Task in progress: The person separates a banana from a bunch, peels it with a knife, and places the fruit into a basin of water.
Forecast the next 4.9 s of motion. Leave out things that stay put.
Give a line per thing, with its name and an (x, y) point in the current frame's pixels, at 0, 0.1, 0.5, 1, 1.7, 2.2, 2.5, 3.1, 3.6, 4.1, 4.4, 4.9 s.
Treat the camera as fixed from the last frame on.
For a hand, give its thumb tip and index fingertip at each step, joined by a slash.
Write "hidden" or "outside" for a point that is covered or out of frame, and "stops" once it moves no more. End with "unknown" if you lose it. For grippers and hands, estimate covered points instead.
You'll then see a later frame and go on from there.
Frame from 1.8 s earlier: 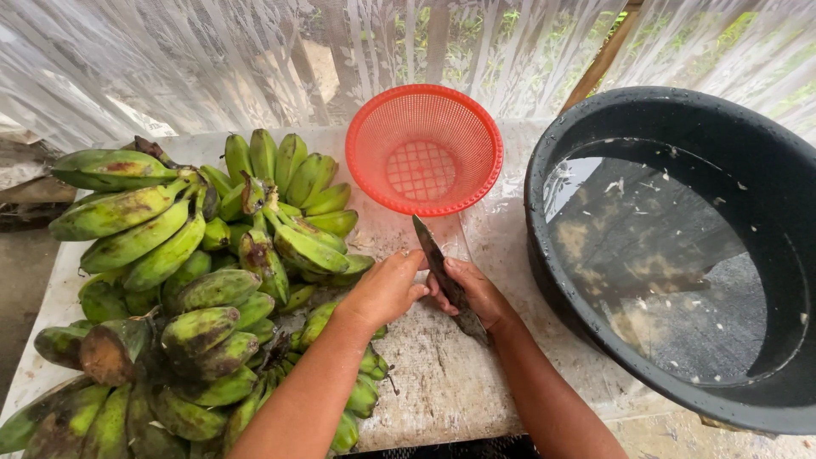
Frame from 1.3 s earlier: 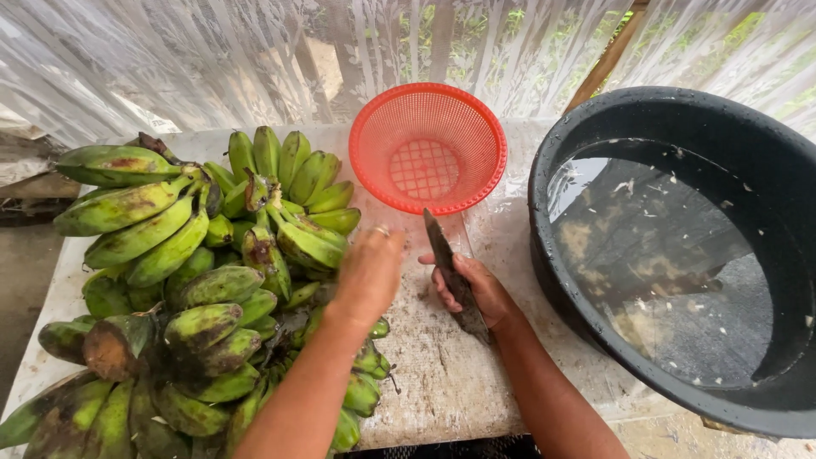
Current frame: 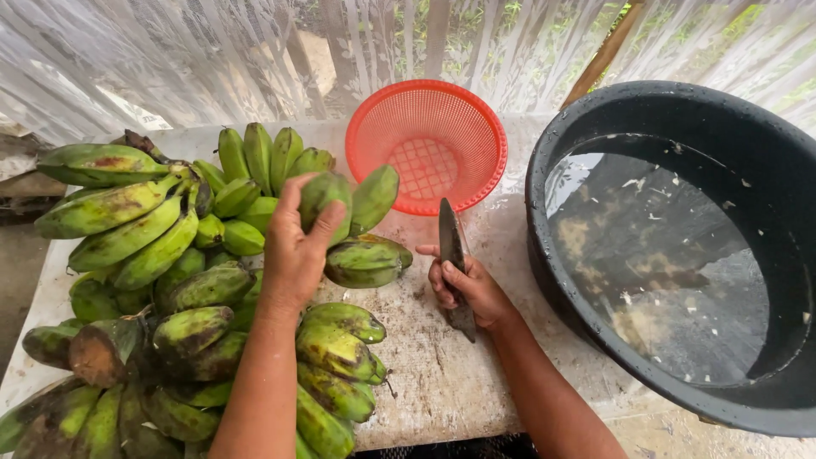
kitchen knife: (454, 265) (455, 265) (457, 234) (427, 202) (515, 255) (508, 257) (474, 283) (441, 265) (445, 262) (443, 237) (467, 251) (473, 260)
small bunch of green bananas: (349, 232) (349, 233) (353, 235) (349, 229) (333, 219) (365, 253) (336, 240) stops
single green banana: (374, 199) (373, 197) (384, 189) (393, 197) (470, 249) (456, 241) (410, 239) (421, 246) (425, 243) (428, 236) (433, 238) (386, 225)
left hand: (342, 203)/(332, 181) (316, 193)/(320, 178) (308, 188)/(334, 191) (374, 248)/(313, 155) (364, 220)/(325, 190) (402, 235)/(386, 229) (410, 244)/(415, 219) (443, 269)/(432, 238) (442, 266)/(443, 227) (437, 248)/(428, 215) (432, 255)/(433, 218) (401, 222)/(391, 200)
right hand: (443, 264)/(421, 249) (447, 261)/(425, 245) (428, 242)/(422, 208) (391, 198)/(404, 192) (466, 267)/(487, 226) (447, 270)/(467, 225) (432, 296)/(445, 248) (445, 285)/(444, 225) (449, 277)/(443, 256) (446, 251)/(443, 218) (473, 222)/(460, 231) (484, 233)/(449, 233)

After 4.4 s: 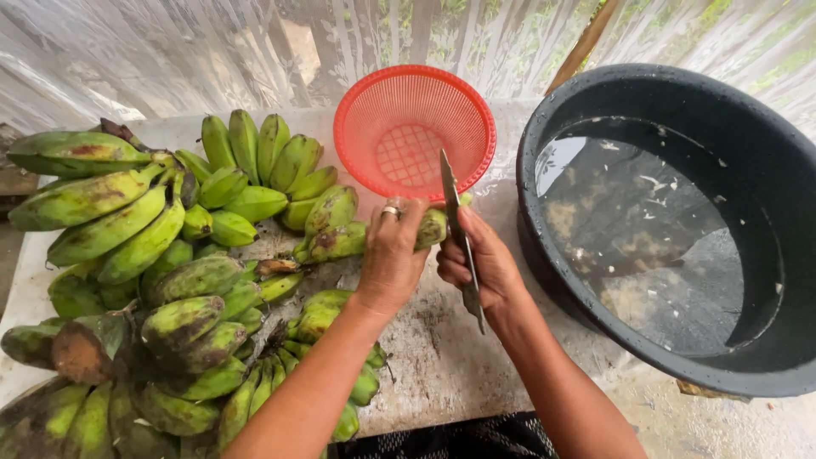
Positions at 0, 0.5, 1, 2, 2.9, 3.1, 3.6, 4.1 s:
kitchen knife: (460, 237) (465, 247) (463, 246) (429, 237) (465, 259) (466, 258) (433, 259) (435, 264)
single green banana: (426, 226) (378, 214) (386, 214) (397, 218) (408, 221) (401, 217) (396, 217) (395, 212)
left hand: (425, 242)/(426, 205) (393, 209)/(382, 188) (390, 201)/(383, 185) (380, 206)/(401, 204) (385, 199)/(405, 190) (383, 198)/(399, 186) (375, 197)/(395, 191) (383, 200)/(387, 184)
right hand: (466, 208)/(453, 218) (475, 220)/(440, 220) (468, 216)/(439, 210) (413, 249)/(426, 202) (467, 234)/(445, 216) (463, 243)/(452, 214) (425, 271)/(422, 228) (426, 258)/(421, 220)

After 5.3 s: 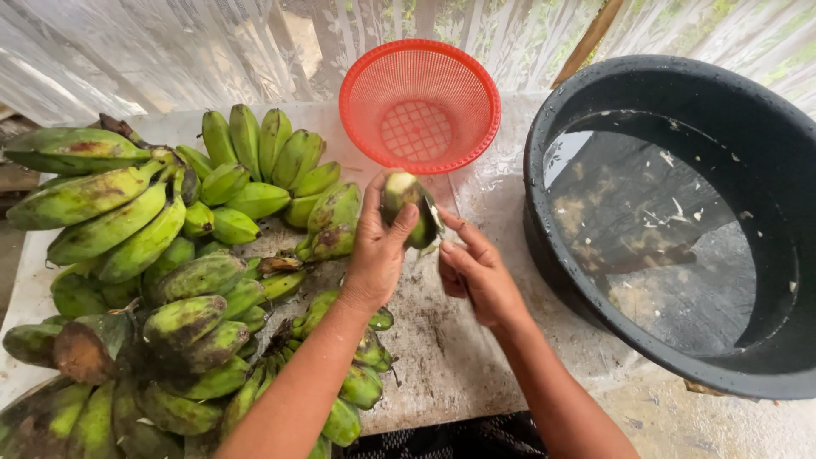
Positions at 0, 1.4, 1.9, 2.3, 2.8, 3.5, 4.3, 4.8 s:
kitchen knife: (449, 250) (469, 263) (455, 258) (462, 257) (479, 266) (442, 252) (470, 247) (455, 257)
single green banana: (409, 209) (408, 205) (412, 208) (419, 209) (382, 192) (401, 207) (416, 218) (415, 221)
left hand: (412, 206)/(404, 174) (407, 208)/(394, 174) (424, 212)/(408, 175) (429, 221)/(417, 179) (364, 187)/(372, 169) (383, 195)/(393, 179) (411, 206)/(415, 193) (412, 211)/(413, 190)
right hand: (444, 245)/(436, 208) (466, 233)/(451, 195) (447, 228)/(436, 206) (459, 214)/(448, 217) (489, 228)/(458, 207) (431, 265)/(431, 206) (458, 257)/(456, 222) (456, 275)/(460, 248)

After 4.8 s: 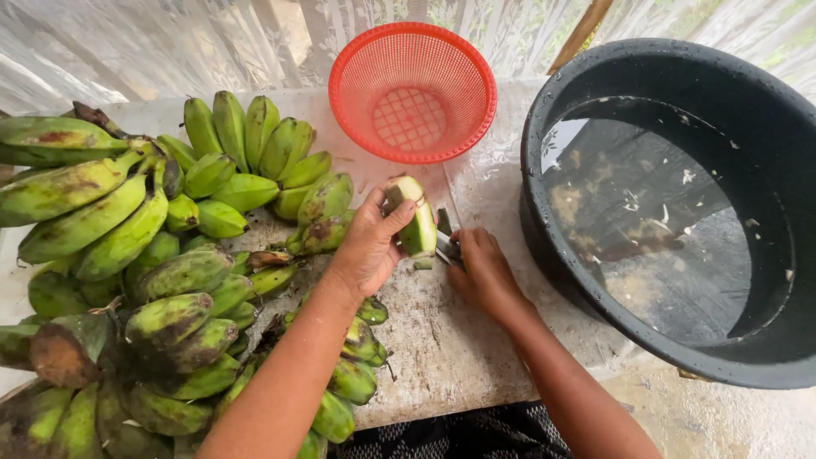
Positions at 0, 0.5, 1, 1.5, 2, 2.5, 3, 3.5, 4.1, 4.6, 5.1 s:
kitchen knife: (451, 251) (439, 246) (451, 252) (451, 242) (450, 257) (474, 258) (430, 254) (428, 253) (452, 262) (439, 256) (448, 266)
single green banana: (412, 215) (416, 212) (412, 202) (412, 202) (411, 201) (415, 204) (405, 204) (401, 203) (401, 204) (401, 199) (411, 203)
left hand: (408, 204)/(408, 183) (403, 199)/(411, 179) (412, 199)/(405, 164) (412, 198)/(405, 159) (423, 204)/(408, 160) (396, 195)/(407, 162) (389, 191)/(395, 172) (387, 189)/(387, 170) (388, 189)/(395, 171) (399, 192)/(393, 162) (412, 200)/(400, 163)
right hand: (453, 269)/(456, 242) (439, 265)/(438, 207) (446, 231)/(436, 196) (445, 230)/(431, 191) (451, 223)/(430, 205) (475, 226)/(451, 223) (423, 277)/(444, 209) (423, 272)/(425, 230) (439, 259)/(436, 216) (433, 245)/(426, 210) (459, 235)/(445, 217)

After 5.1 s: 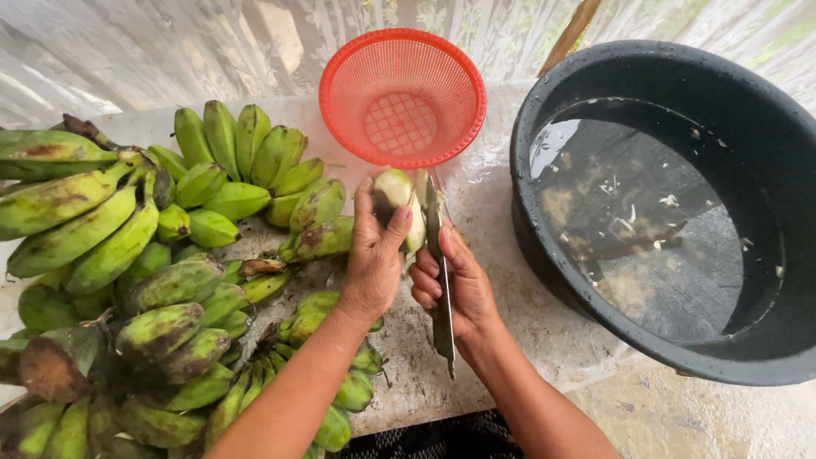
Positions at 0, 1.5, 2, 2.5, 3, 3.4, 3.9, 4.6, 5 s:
kitchen knife: (439, 270) (436, 257) (458, 263) (450, 249) (456, 257) (468, 258) (475, 264) (426, 268) (427, 270)
single green banana: (399, 208) (400, 216) (412, 224) (420, 228) (418, 222) (424, 226) (424, 225) (399, 217) (403, 220)
left hand: (400, 205)/(388, 169) (376, 202)/(395, 184) (390, 204)/(414, 194) (419, 220)/(424, 187) (437, 229)/(427, 183) (439, 235)/(434, 191) (411, 215)/(420, 183) (378, 198)/(396, 188) (382, 200)/(404, 194)
right hand: (449, 239)/(435, 221) (425, 274)/(429, 221) (456, 243)/(441, 213) (444, 256)/(444, 201) (450, 239)/(440, 201) (473, 227)/(454, 210) (492, 230)/(461, 205) (422, 292)/(428, 216) (421, 290)/(418, 216)

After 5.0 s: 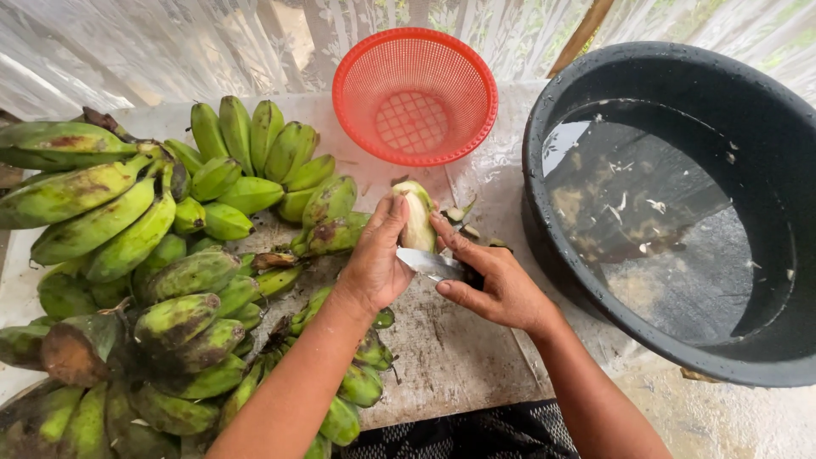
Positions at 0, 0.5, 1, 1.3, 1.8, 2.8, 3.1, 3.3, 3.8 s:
kitchen knife: (440, 268) (447, 247) (456, 239) (457, 243) (480, 262) (436, 252) (455, 275) (432, 243) (445, 263)
single green banana: (416, 218) (415, 224) (428, 231) (431, 232) (431, 222) (402, 207) stops
left hand: (396, 198)/(416, 193) (402, 200)/(417, 194) (418, 210)/(434, 199) (419, 213)/(434, 189) (426, 214)/(428, 178) (384, 194)/(396, 185) (384, 196)/(395, 182) (389, 198)/(400, 178) (403, 204)/(405, 174)
right hand: (433, 288)/(432, 214) (444, 262)/(434, 220) (463, 257)/(453, 220) (461, 265)/(456, 212) (485, 219)/(473, 255) (430, 265)/(431, 226) (447, 255)/(434, 225) (432, 264)/(428, 219) (446, 235)/(432, 208)

